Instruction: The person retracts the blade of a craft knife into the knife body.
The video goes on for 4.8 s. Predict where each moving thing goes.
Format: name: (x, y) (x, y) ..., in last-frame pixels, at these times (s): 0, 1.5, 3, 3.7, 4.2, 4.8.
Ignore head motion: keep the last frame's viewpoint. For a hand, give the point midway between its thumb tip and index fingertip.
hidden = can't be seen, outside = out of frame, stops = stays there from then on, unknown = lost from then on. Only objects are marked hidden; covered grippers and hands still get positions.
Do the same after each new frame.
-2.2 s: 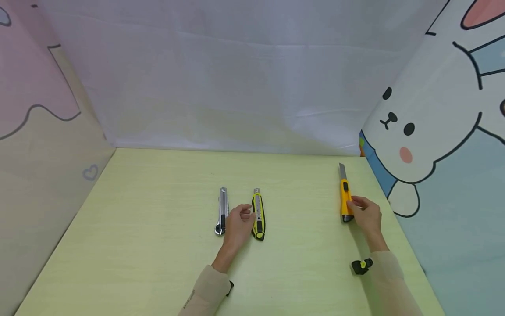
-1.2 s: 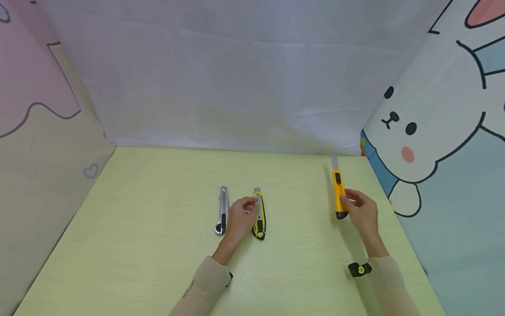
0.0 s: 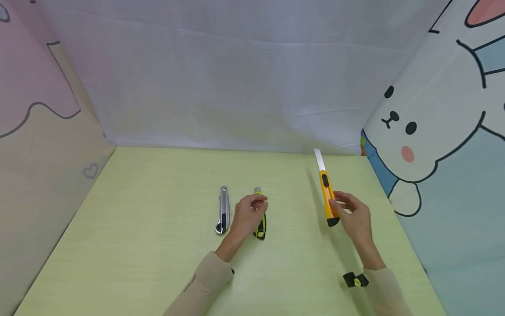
orange craft knife: (328, 197) (309, 206) (289, 216) stops
left hand: (267, 202) (282, 201) (286, 196) stops
right hand: (331, 196) (311, 206) (291, 216) (289, 219) stops

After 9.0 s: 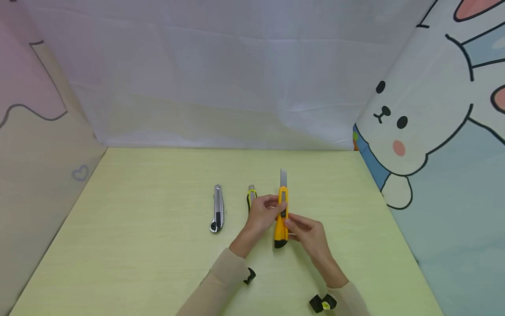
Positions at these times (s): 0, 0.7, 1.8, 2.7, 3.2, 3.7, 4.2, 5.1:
orange craft knife: (282, 216) (285, 216) (287, 209) (286, 211) (288, 210) (288, 208) (289, 207) (292, 205)
right hand: (285, 218) (287, 218) (290, 211) (290, 213) (292, 212) (291, 210) (292, 209) (296, 208)

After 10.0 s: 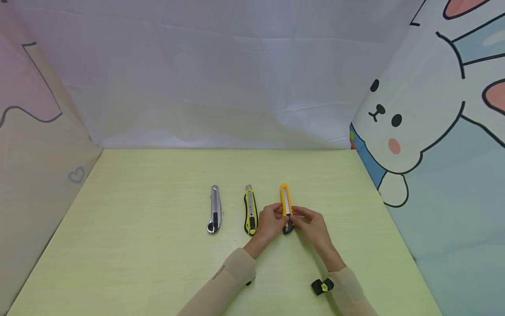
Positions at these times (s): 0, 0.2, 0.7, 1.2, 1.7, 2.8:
left hand: (284, 211) (284, 212) (284, 213) (284, 213) (283, 212) (273, 215)
right hand: (290, 212) (290, 213) (290, 214) (291, 214) (293, 209) (304, 206)

